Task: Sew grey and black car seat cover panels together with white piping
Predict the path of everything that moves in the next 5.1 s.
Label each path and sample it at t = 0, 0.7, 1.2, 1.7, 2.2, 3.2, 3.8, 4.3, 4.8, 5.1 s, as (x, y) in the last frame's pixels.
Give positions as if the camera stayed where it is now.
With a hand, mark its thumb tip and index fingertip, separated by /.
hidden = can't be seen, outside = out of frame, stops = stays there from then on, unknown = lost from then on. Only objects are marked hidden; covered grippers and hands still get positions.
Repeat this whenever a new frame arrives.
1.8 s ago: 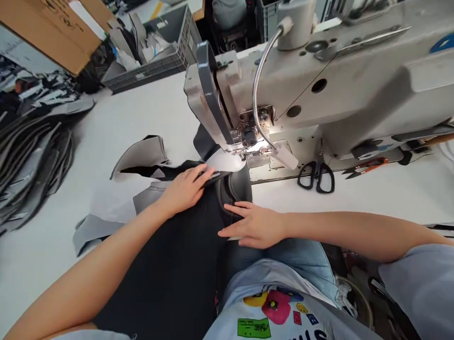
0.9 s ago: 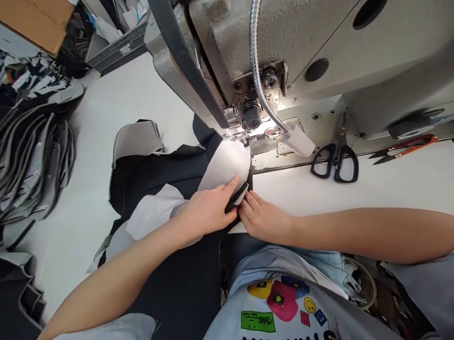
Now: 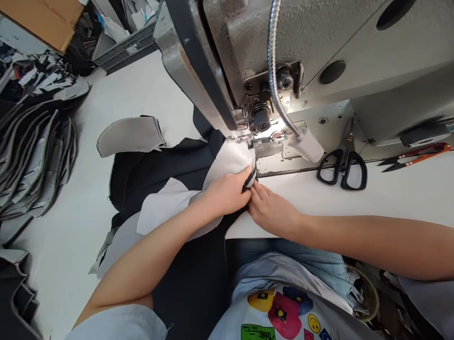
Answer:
grey and black seat cover panels: (186, 203) (192, 197) (192, 195) (191, 199) (190, 194) (190, 194) (186, 204) (163, 179) (203, 213) (211, 216)
left hand: (245, 189)/(252, 165) (246, 167)/(252, 151) (246, 169)/(250, 153) (245, 165)/(251, 151) (243, 164)/(248, 153) (248, 163)/(251, 162) (212, 165)/(210, 159) (191, 140)/(196, 142) (200, 148)/(201, 145) (228, 178)/(227, 147)
right hand: (251, 204)/(244, 192) (245, 196)/(246, 174) (250, 189)/(246, 174) (252, 187)/(246, 174) (254, 174)/(248, 169) (262, 176)/(258, 179) (245, 291)/(239, 269) unknown

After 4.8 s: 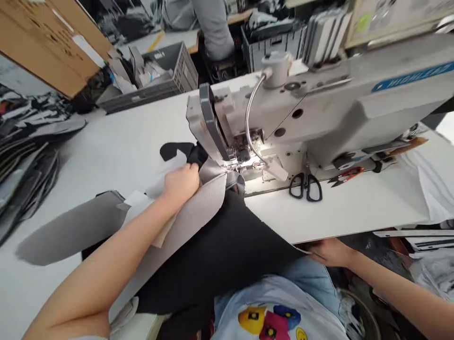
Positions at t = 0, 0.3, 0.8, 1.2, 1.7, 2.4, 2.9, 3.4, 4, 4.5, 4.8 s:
grey and black seat cover panels: (199, 231) (206, 234) (207, 226) (209, 233) (208, 233) (208, 237) (207, 237) (211, 233) (207, 233) (209, 230) (211, 228)
left hand: (197, 175)/(197, 173) (221, 198)/(220, 174) (220, 182)/(216, 174) (220, 190)/(223, 187) (224, 191)/(235, 188) (230, 195)/(241, 190) (232, 194)/(243, 189) (232, 186)/(240, 178) (214, 184)/(228, 176) stops
right hand: (308, 262)/(316, 265) (284, 231)/(270, 230) (233, 195)/(226, 188) (238, 218)/(225, 210) (236, 211)/(230, 206) (236, 211)/(232, 210) (237, 217)/(230, 211) (246, 210)/(231, 204) (243, 191)/(236, 188) (246, 185)/(241, 176) (246, 185)/(244, 179)

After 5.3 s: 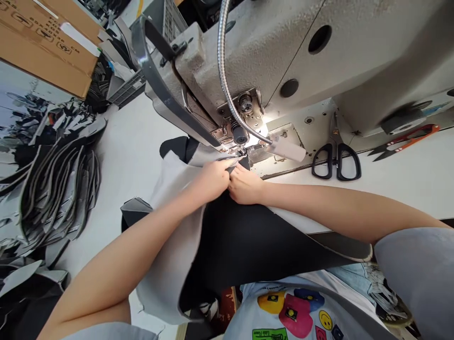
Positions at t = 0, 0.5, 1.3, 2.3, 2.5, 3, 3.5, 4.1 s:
grey and black seat cover panels: (216, 222) (216, 219) (220, 221) (227, 220) stops
left hand: (225, 171)/(240, 162) (231, 166)/(237, 159) (242, 176)/(250, 169) (239, 184)/(242, 159) (240, 178)/(245, 157) (239, 191)/(245, 167) (240, 186)/(246, 164) (240, 184)/(245, 166)
right hand: (228, 189)/(226, 179) (252, 168)/(246, 158) (262, 213)/(247, 213) (267, 200)/(252, 202) (265, 193)/(251, 196) (271, 199)/(253, 197) (268, 192)/(254, 195) (272, 179)/(255, 186)

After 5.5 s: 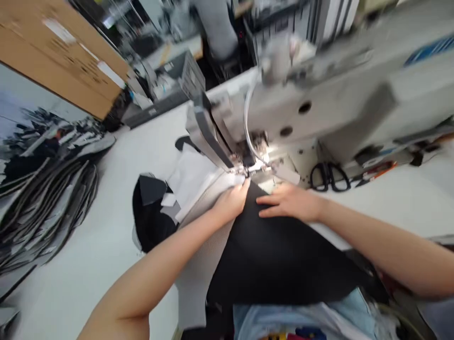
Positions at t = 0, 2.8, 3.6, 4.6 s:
grey and black seat cover panels: (227, 231) hidden (206, 207) (214, 220)
white piping strip: hidden outside (297, 225) (273, 254)
right hand: (272, 208)/(256, 214) (431, 271)/(423, 279) (266, 185)/(258, 183) (262, 221)/(252, 202)

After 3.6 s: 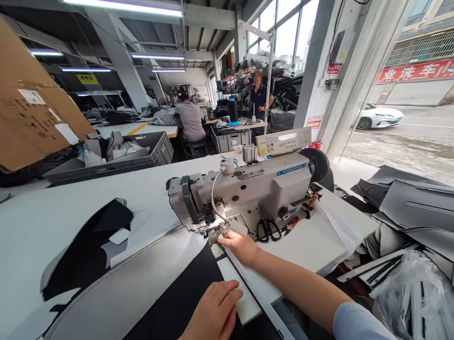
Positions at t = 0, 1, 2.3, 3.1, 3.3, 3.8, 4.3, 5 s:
grey and black seat cover panels: (160, 279) (166, 296) (178, 305) (175, 304) (173, 305) (175, 293) (173, 289) (175, 286)
white piping strip: (254, 286) (232, 329) hidden hidden hidden hidden hidden hidden
left hand: (232, 306)/(245, 291) outside (194, 258)/(209, 244) (200, 259)/(209, 241) (195, 272)/(206, 242) (202, 257)/(209, 242) (194, 280)/(204, 247) (203, 261)/(212, 243)
right hand: (225, 246)/(218, 245) (221, 288)/(211, 267) (223, 286)/(205, 288) (220, 329)/(194, 307) outside/(193, 323) (212, 333)/(197, 314) outside/(198, 322) (214, 316)/(204, 307)

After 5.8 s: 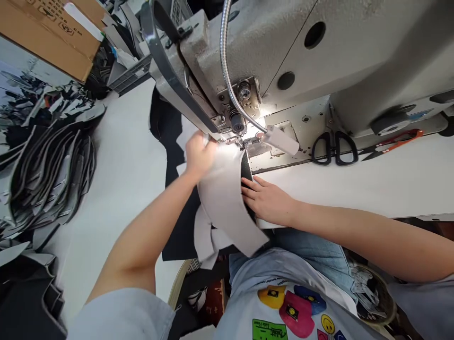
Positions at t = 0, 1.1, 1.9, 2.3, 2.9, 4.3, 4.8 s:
grey and black seat cover panels: (209, 187) (208, 184) (201, 171) (202, 170) (197, 156) (194, 154) (191, 150)
right hand: (250, 205)/(239, 195) (250, 204)/(238, 194) (245, 206)/(246, 204) (249, 203)/(240, 205) (248, 186)/(242, 184) (244, 188)/(235, 183) (245, 185)/(238, 180)

